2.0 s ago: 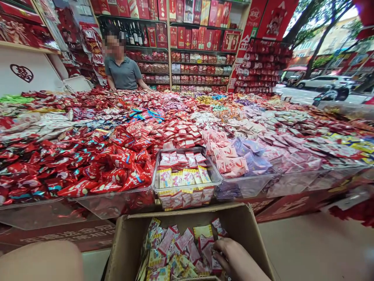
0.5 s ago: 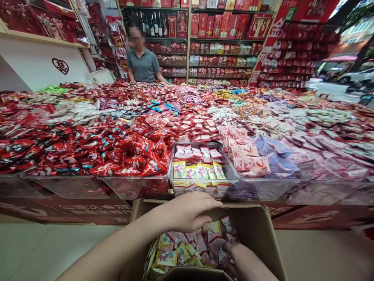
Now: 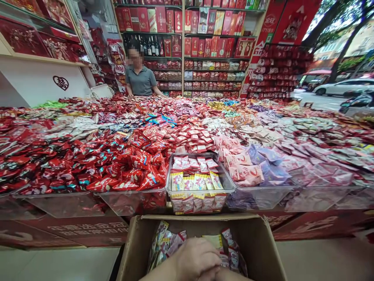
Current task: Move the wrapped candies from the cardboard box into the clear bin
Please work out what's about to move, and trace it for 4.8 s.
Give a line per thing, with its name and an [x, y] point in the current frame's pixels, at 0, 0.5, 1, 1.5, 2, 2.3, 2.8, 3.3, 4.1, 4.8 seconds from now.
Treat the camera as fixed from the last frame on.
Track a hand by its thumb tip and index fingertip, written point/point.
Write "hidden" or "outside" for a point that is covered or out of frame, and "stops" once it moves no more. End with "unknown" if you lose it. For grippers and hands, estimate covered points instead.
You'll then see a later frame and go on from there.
yellow wrapped candy: hidden hidden [212, 242] [210, 234] [209, 235] [210, 230] [212, 174] [188, 177] [198, 182] [199, 180]
pink and white wrapped candy with red ends: hidden hidden [195, 228] [208, 273] [200, 273] [196, 266] [196, 264] [192, 259] [200, 259] [202, 225]
left hand: [214, 267]/[221, 262] [196, 269]/[202, 230] [208, 241]/[205, 218] [210, 244]/[207, 219] [208, 249]/[208, 226] [203, 244]/[204, 221] [201, 246]/[203, 236] [199, 246]/[203, 236] [199, 233]/[199, 223] [199, 229]/[199, 220]

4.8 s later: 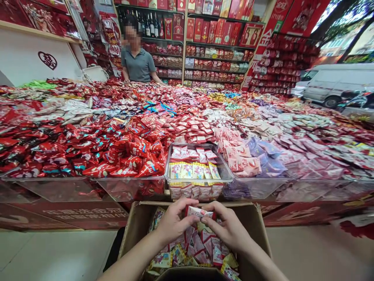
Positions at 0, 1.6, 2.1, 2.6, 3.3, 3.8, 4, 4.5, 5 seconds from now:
pink and white wrapped candy with red ends: [199, 212] [198, 149] hidden hidden hidden hidden hidden hidden hidden
pink and white wrapped candy with red ends: hidden hidden hidden hidden [210, 223] [210, 212] [207, 217] [204, 221] [208, 227]
pink and white wrapped candy with red ends: hidden hidden hidden hidden [208, 236] [212, 230] [211, 230] [208, 233] [208, 234]
yellow wrapped candy: hidden hidden hidden hidden [197, 253] [197, 244] [197, 243] [196, 244] [197, 247]
left hand: [196, 216]/[197, 207] [199, 224]/[203, 226] unknown
right hand: [203, 221]/[201, 215] [194, 148]/[194, 147] [204, 239]/[197, 234] unknown

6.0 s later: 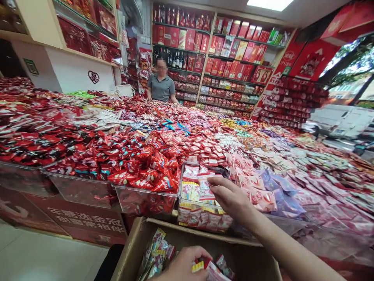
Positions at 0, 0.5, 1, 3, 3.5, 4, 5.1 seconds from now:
pink and white wrapped candy with red ends: [207, 187] [190, 164] [191, 174] [195, 174] [195, 174] [195, 174] hidden
pink and white wrapped candy with red ends: [216, 273] [213, 269] [210, 266] [218, 264] [218, 176] [220, 177] [226, 179]
yellow wrapped candy: [198, 267] [198, 266] [197, 265] [200, 267] hidden hidden [218, 276]
right hand: [216, 193]/[209, 194] [194, 171]/[191, 174] [196, 172]/[192, 172] outside/[220, 264] [223, 176]/[222, 180] [221, 185]/[218, 187] [229, 272]/[223, 262]

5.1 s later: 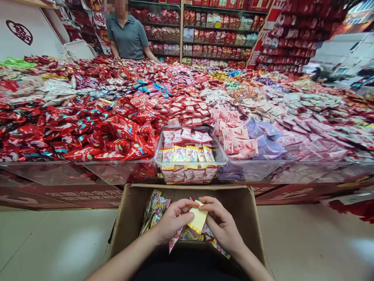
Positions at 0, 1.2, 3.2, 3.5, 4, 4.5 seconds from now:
yellow wrapped candy: [198, 218] [191, 209] [195, 154] stops
pink and white wrapped candy with red ends: [175, 240] [169, 236] hidden [169, 224] [180, 209] [179, 199]
left hand: [195, 212]/[198, 207] [189, 207]/[190, 205] unknown
right hand: [206, 214]/[201, 208] [196, 222]/[197, 199] [199, 144]/[198, 147] [179, 216]/[180, 214] [183, 216]/[183, 229] [187, 208]/[188, 213]

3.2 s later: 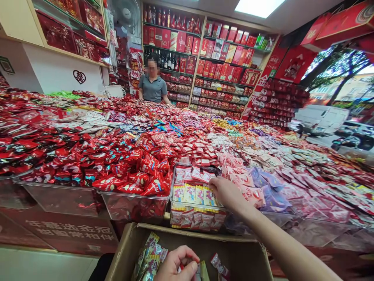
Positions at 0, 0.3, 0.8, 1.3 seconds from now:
pink and white wrapped candy with red ends: hidden outside [193, 263] [192, 249]
right hand: [213, 185]/[211, 189] [195, 272]/[194, 269] [198, 274]/outside [200, 263]/[199, 271]

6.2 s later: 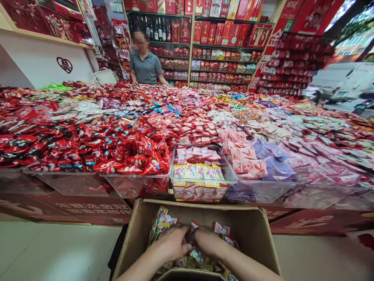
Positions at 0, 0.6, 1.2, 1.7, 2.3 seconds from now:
left hand: [189, 249]/[193, 232] [195, 225]/[193, 228] [201, 229]/[202, 230] [200, 231]/[195, 230] [198, 231]/[191, 225]
right hand: [199, 246]/[194, 249] [202, 219]/[204, 230] [198, 226]/[203, 231] [199, 238]/[198, 220] [202, 234]/[204, 228]

